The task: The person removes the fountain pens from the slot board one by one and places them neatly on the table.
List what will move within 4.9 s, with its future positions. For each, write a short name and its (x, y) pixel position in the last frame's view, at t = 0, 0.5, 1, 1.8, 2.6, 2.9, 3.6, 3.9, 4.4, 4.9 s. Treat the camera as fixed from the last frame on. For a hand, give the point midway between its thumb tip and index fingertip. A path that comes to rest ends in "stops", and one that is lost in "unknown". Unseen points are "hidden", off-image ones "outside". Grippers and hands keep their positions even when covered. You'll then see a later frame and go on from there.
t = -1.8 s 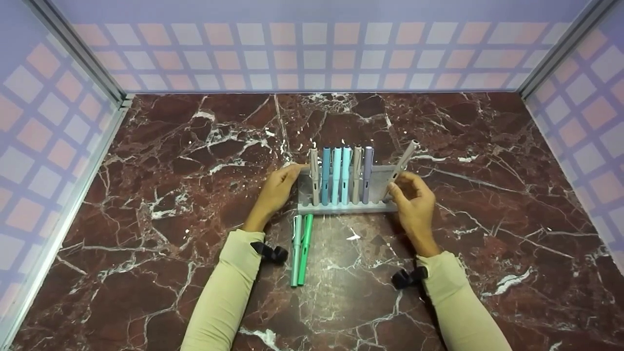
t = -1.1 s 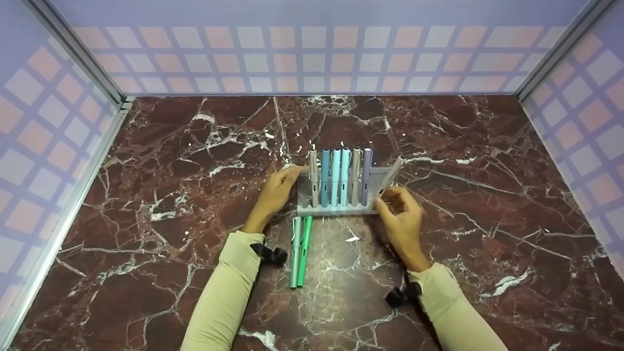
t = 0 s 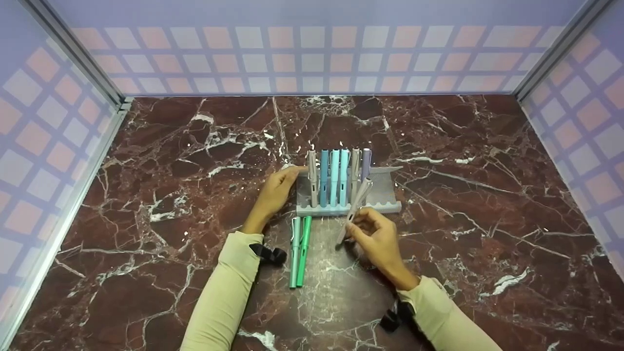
pale pink fountain pen: (356, 209) (338, 228) (326, 240) (318, 253) (315, 253) stops
right hand: (345, 218) (332, 233) (320, 248) (314, 261) (311, 260) (310, 259) (311, 256) (313, 251) (335, 219) (372, 189)

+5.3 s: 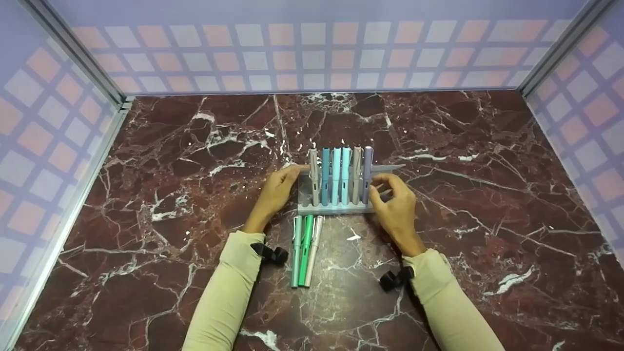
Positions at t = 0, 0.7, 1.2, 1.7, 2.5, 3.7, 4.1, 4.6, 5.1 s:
purple fountain pen: (368, 175) (367, 175) (377, 172) (382, 172) (386, 181) (388, 201) (387, 201) (384, 204) (377, 211)
right hand: (370, 180) (362, 185) (369, 181) (373, 181) (375, 191) (378, 209) (377, 210) (375, 211) (369, 216)

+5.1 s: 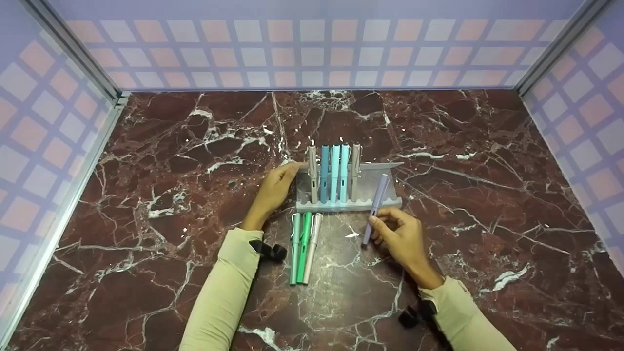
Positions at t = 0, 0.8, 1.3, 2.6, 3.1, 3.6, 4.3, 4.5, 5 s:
purple fountain pen: (375, 209) (359, 224) (344, 243) (323, 249) stops
right hand: (367, 214) (354, 227) (339, 246) (320, 248) (321, 242) (321, 243) (319, 245) (322, 245) (329, 229)

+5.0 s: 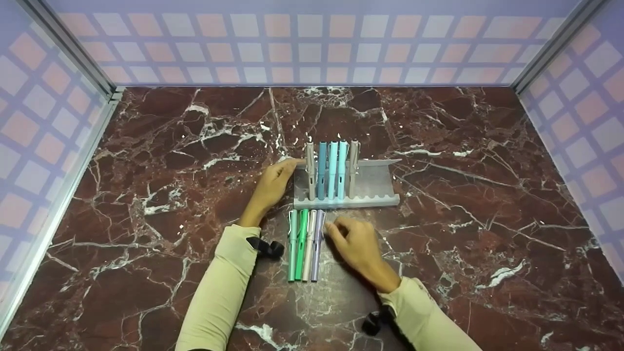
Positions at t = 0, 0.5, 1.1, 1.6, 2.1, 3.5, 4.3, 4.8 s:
beige-gray fountain pen: (353, 170) (353, 170) (353, 170) (353, 170) (353, 170) (367, 168) (373, 170) (382, 176)
right hand: (326, 226) (347, 196) (358, 176) (350, 178) (348, 180) (357, 178) (359, 180) (372, 184)

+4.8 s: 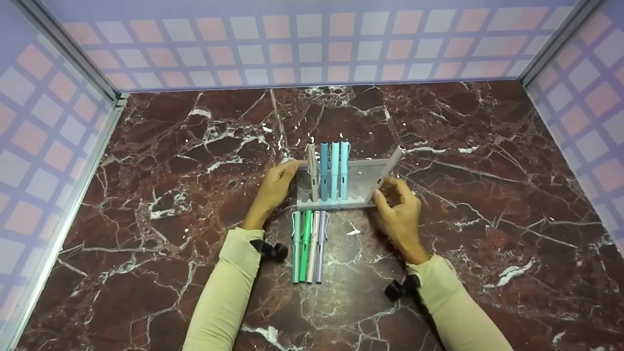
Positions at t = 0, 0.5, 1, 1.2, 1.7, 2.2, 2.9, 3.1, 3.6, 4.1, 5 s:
beige-gray fountain pen: (385, 175) (411, 176) (408, 178) (406, 179) (395, 186) (375, 202) (345, 235) (338, 243) (337, 245) (335, 246) (331, 247)
right hand: (375, 184) (396, 185) (397, 187) (396, 187) (385, 193) (366, 209) (339, 243) (334, 250) (333, 251) (331, 251) (327, 246)

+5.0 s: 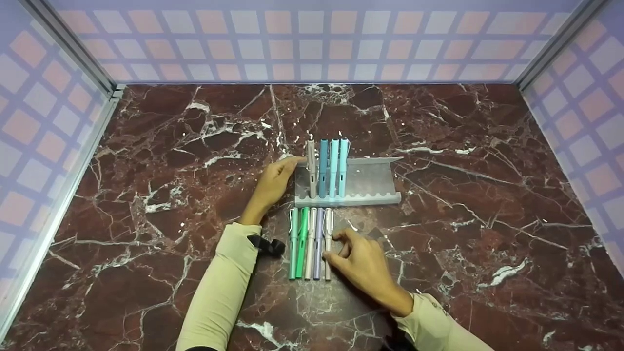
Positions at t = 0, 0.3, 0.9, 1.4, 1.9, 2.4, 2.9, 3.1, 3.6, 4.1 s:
right hand: (324, 243) (323, 243) (324, 241) (326, 238) (325, 236) (331, 229) (345, 207) (352, 197) (352, 180) (343, 175)

